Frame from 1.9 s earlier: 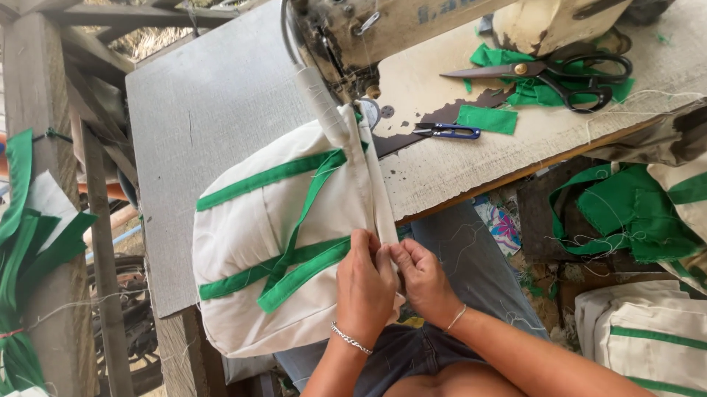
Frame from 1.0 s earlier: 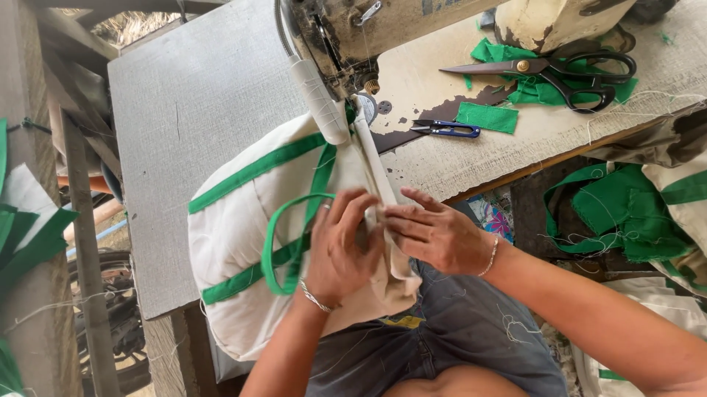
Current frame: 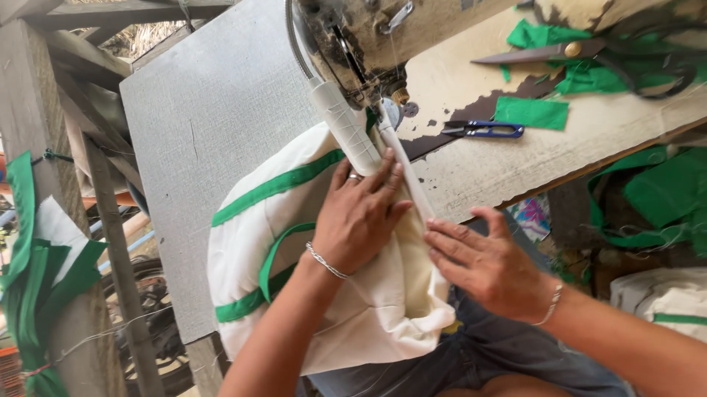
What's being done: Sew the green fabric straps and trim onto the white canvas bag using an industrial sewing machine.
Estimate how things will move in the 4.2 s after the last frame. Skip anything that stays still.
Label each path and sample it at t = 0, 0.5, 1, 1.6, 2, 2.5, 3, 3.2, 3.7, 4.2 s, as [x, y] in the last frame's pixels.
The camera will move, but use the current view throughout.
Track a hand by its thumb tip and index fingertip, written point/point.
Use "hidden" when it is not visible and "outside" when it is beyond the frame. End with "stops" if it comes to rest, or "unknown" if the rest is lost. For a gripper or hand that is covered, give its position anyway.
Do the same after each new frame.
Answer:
white canvas tote bag with green straps: [315, 245] [322, 228] [330, 225] [326, 224] [320, 219] [319, 222] [322, 227] [334, 233] [348, 256] [342, 255]
left hand: [411, 203]/[401, 162] [401, 206]/[381, 145] [399, 175]/[366, 128] [406, 232]/[412, 206] [402, 218]/[410, 194] [400, 212]/[409, 190] [408, 211]/[414, 189] [390, 198]/[383, 183] [375, 308]/[377, 305] [419, 305]/[432, 295]
right hand: [435, 270]/[429, 258] [438, 252]/[429, 249] [445, 249]/[436, 248] [431, 246]/[425, 241] [429, 230]/[420, 224] [429, 221]/[417, 218] [430, 230]/[426, 221] [443, 230]/[425, 221] [446, 258]/[424, 240] [471, 272]/[445, 267]

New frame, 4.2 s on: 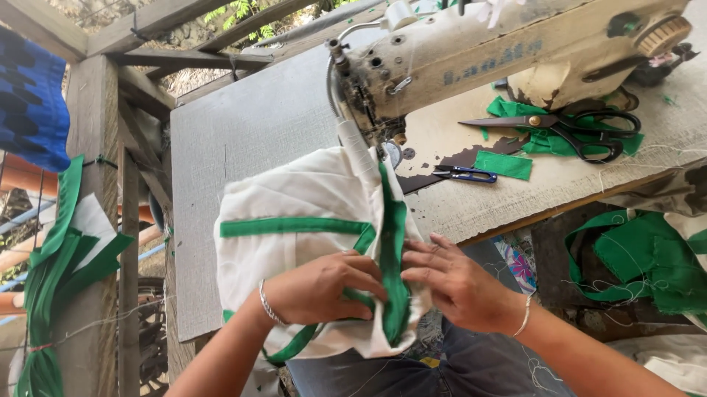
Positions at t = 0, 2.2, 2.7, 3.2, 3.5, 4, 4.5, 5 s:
white canvas tote bag with green straps: [312, 254] [322, 252] [322, 243] [321, 240] [311, 249] stops
right hand: [425, 286]/[402, 278] [384, 241]/[387, 204] [384, 216]/[388, 186] [404, 207]/[423, 201] [395, 181]/[400, 183] [353, 241]/[367, 207] [344, 224]/[370, 186] [350, 244]/[341, 217]

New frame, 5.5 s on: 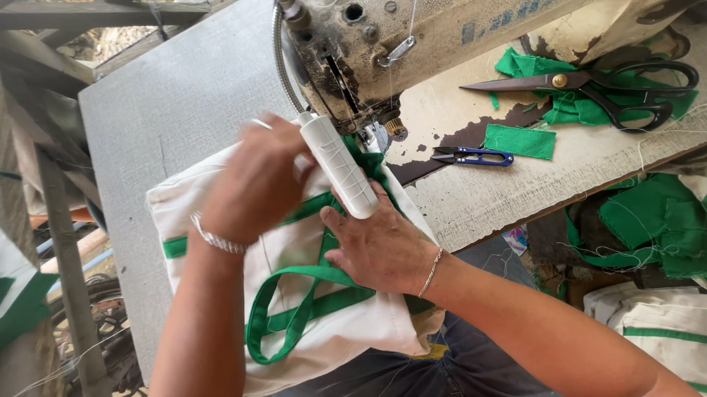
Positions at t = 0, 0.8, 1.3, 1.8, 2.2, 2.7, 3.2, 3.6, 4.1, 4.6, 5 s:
white canvas tote bag with green straps: [289, 256] [282, 253] [285, 246] [284, 249] [279, 253] [284, 248] [292, 244] [304, 238] [308, 242] stops
left hand: [324, 174]/[321, 161] [345, 195]/[345, 164] [343, 195]/[351, 180] [357, 200]/[351, 183] [361, 202]/[361, 173] [368, 201]/[369, 171] [373, 204]/[374, 170] [376, 202]/[378, 168] stops
right hand: [324, 256]/[322, 213] [384, 183]/[392, 182] [382, 167]/[392, 167] [376, 160]/[386, 159] [385, 218]/[390, 187] [425, 244]/[421, 237] [445, 229]/[440, 218] [475, 226]/[445, 248] [447, 234]/[449, 224] [454, 253]/[449, 250] [448, 231]/[434, 248]

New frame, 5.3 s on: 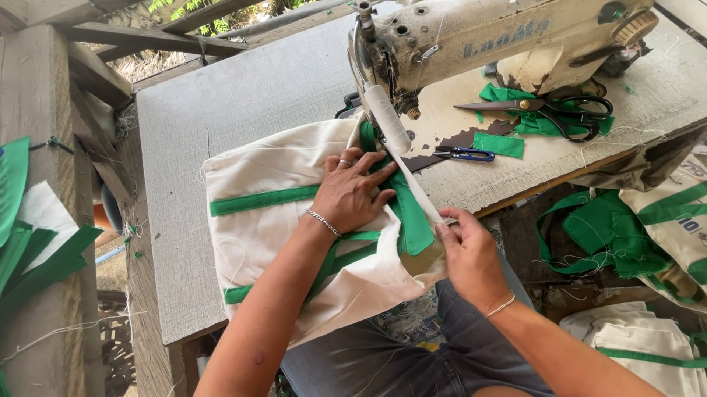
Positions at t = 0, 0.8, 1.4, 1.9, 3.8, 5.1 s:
white canvas tote bag with green straps: [320, 228] [317, 231] [317, 226] [316, 227] [340, 224] [324, 230]
left hand: [394, 192]/[396, 165] [396, 199]/[392, 175] [392, 194]/[392, 174] [399, 196]/[391, 182] [402, 199]/[399, 171] [406, 204]/[404, 171]
right hand: [443, 225]/[440, 216] [428, 246]/[418, 235] [413, 234]/[405, 234] [425, 236]/[415, 222] [430, 241]/[423, 210] [432, 255]/[420, 225]

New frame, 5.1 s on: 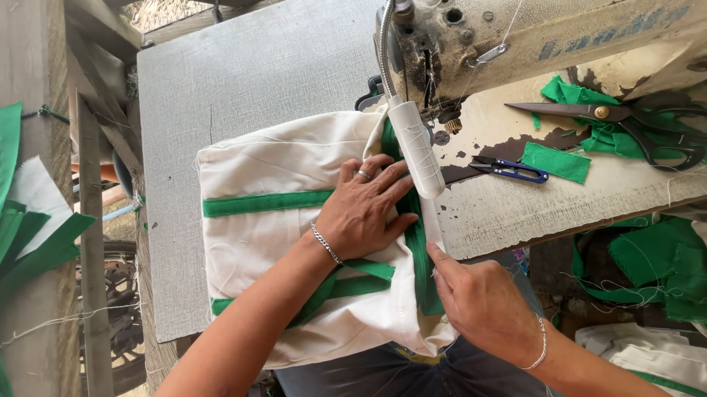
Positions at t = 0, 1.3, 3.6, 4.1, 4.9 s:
white canvas tote bag with green straps: [318, 237] [318, 242] hidden [293, 204] [269, 211]
right hand: [436, 277]/[428, 240] [417, 203]/[422, 186] unknown

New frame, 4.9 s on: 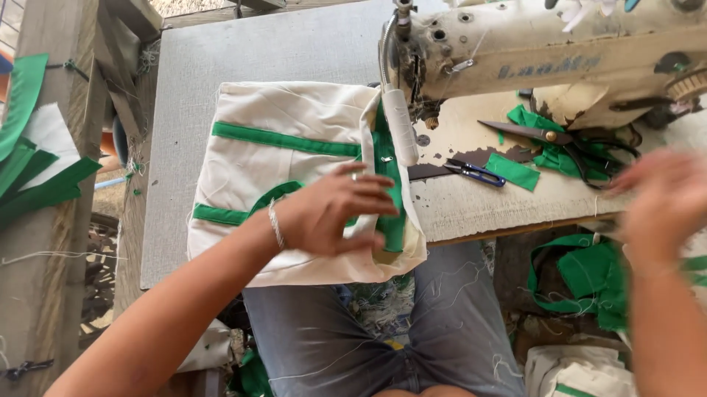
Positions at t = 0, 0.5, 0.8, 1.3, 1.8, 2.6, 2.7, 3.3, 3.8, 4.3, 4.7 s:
white canvas tote bag with green straps: [304, 180] [328, 172] [334, 169] [348, 177] [338, 173] [336, 180] [336, 177] [333, 173] [330, 175] [324, 175] [337, 170]
left hand: [382, 240]/[398, 207] [406, 283]/[392, 274] [432, 289]/[404, 262] [441, 280]/[418, 254] [430, 268]/[436, 268] [415, 269]/[423, 246] [411, 266]/[431, 246] [415, 270]/[431, 255] [428, 259]/[429, 254] [406, 259]/[409, 255] [441, 289]/[443, 276]
right hand: [564, 216]/[543, 221] [406, 247]/[404, 249] [448, 247]/[423, 255] [434, 257]/[423, 267] [431, 250]/[430, 250] [444, 253]/[443, 238] [450, 252]/[446, 238] [437, 257]/[433, 251] [427, 265]/[431, 278] [429, 260]/[415, 249] [426, 262]/[422, 253]

